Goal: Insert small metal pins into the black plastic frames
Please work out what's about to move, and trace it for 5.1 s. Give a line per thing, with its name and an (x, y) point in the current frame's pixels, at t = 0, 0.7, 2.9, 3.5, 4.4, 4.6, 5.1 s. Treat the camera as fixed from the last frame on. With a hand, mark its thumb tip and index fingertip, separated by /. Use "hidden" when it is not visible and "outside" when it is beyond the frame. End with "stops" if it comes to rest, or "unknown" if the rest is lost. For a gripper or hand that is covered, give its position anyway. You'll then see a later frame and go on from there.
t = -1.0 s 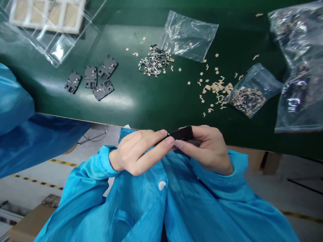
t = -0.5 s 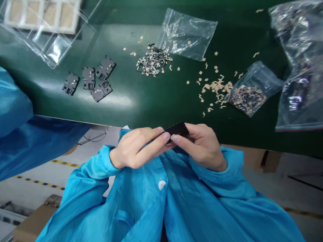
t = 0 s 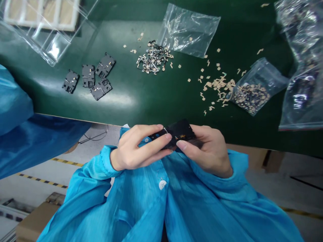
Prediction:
black plastic frame: (174, 134) (174, 133) (80, 94) stops
black plastic frame: hidden hidden hidden (184, 130) (170, 124) (172, 122) (206, 123)
left hand: (170, 150)/(167, 137) (167, 148)/(168, 140) (123, 114)/(122, 113) (189, 142)/(180, 121) (163, 123)/(165, 113) (165, 123)/(166, 113) (166, 86)/(157, 84)

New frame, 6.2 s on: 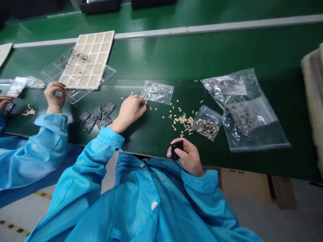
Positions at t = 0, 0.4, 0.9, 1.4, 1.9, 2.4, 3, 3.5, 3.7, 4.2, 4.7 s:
black plastic frame: (177, 150) (177, 147) (180, 142) (162, 137) (160, 135) (165, 134) (174, 147) (187, 152) (188, 153) (179, 157) (173, 157)
small metal pin: hidden (138, 101) (153, 130) hidden hidden hidden (164, 133) (174, 137) (174, 139) (167, 140) (163, 141)
left hand: (143, 105)/(143, 108) (136, 102)/(136, 106) (146, 135)/(145, 135) (146, 143)/(144, 140) (151, 142)/(147, 139) (154, 133)/(152, 129) (163, 137)/(164, 135) (172, 139)/(174, 139) (173, 142)/(174, 141) (170, 142)/(166, 146) (166, 143)/(163, 145)
right hand: (173, 148)/(171, 145) (173, 146)/(169, 142) (167, 138)/(163, 138) (146, 141)/(150, 144) (146, 140)/(147, 142) (153, 131)/(150, 133) (168, 136)/(161, 137) (176, 141)/(168, 142) (175, 142)/(168, 141) (172, 144)/(166, 141) (169, 144)/(162, 141)

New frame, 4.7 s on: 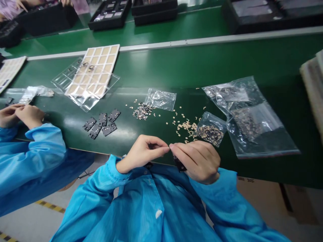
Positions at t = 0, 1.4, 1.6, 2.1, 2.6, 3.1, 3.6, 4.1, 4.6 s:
black plastic frame: (180, 164) (208, 156) (204, 158) (194, 155) (181, 150) (184, 154) (183, 159) (175, 165) (173, 164)
small metal pin: (169, 147) hidden hidden (177, 148) (166, 143) (167, 152) (165, 154) stops
left hand: (172, 149)/(168, 152) (182, 132)/(175, 135) (185, 150)/(192, 143) (170, 150)/(175, 148) (155, 146)/(159, 145) (156, 158)/(159, 153) (166, 159)/(167, 159) (164, 157)/(168, 156) (162, 159)/(167, 159)
right hand: (175, 150)/(168, 148) (194, 149)/(192, 151) (190, 150)/(189, 151) (179, 149)/(177, 151) (169, 146)/(166, 143) (169, 149)/(169, 155) (169, 151)/(171, 153) (166, 154)/(163, 152) (165, 155)/(163, 157)

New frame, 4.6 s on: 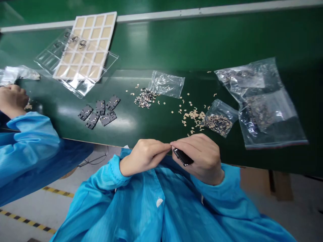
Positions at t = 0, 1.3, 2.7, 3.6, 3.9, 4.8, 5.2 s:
black plastic frame: (183, 157) (208, 133) (177, 140) (170, 140) (174, 142) stops
small metal pin: (171, 146) (160, 141) (167, 144) (163, 146) (169, 154) (169, 146) (168, 146)
left hand: (169, 150)/(174, 150) (158, 143)/(159, 135) (168, 145)/(164, 149) (164, 147)/(161, 151) (169, 155)/(168, 158) (170, 147)/(165, 151) (169, 147)/(164, 150)
right hand: (173, 146)/(171, 148) (199, 129)/(202, 128) (177, 136)/(182, 132) (174, 149)/(174, 146) (172, 141)/(177, 126) (175, 145)/(173, 131) (174, 145)/(173, 132)

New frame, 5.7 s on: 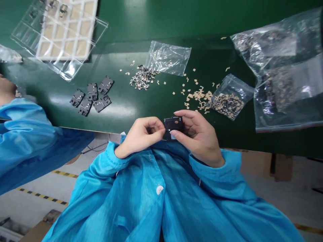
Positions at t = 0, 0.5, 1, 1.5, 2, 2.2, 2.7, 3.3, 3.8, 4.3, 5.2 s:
black plastic frame: (174, 127) (173, 128) (174, 127) (174, 127) (173, 129) (173, 129) (175, 135) (167, 141) (166, 141) (174, 146) (173, 146)
small metal pin: (166, 130) hidden hidden hidden hidden hidden hidden (161, 125) (162, 126) hidden hidden
left hand: (167, 133)/(162, 135) (165, 134)/(162, 136) (164, 134)/(162, 136) (165, 133)/(164, 136) (172, 129)/(162, 134) (173, 131)/(163, 137) (165, 136)/(166, 133) (169, 132)/(163, 132) (163, 130)/(163, 133) (162, 151)/(170, 150) (163, 159)/(164, 158)
right hand: (169, 132)/(172, 115) (166, 132)/(173, 118) (165, 130)/(166, 126) (167, 129)/(168, 116) (171, 127)/(167, 111) (169, 128)/(167, 111) (183, 125)/(160, 126) (171, 151)/(166, 128) (172, 152)/(167, 130) (181, 155)/(167, 131) (177, 159)/(167, 132)

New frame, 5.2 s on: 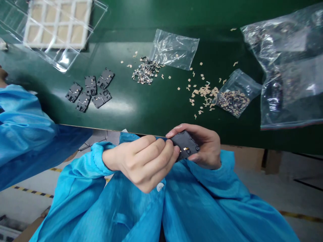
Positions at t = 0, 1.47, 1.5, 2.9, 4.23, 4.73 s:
black plastic frame: (184, 145) (180, 135) (180, 135) (92, 63) stops
left hand: (172, 160)/(171, 158) (170, 149)/(173, 144) (170, 149)/(172, 144) (89, 70)/(87, 66) (163, 124)/(155, 128) (158, 123)/(153, 123)
right hand: (190, 160)/(178, 130) (168, 144)/(170, 148) (169, 144)/(171, 149) (214, 138)/(205, 137) unknown

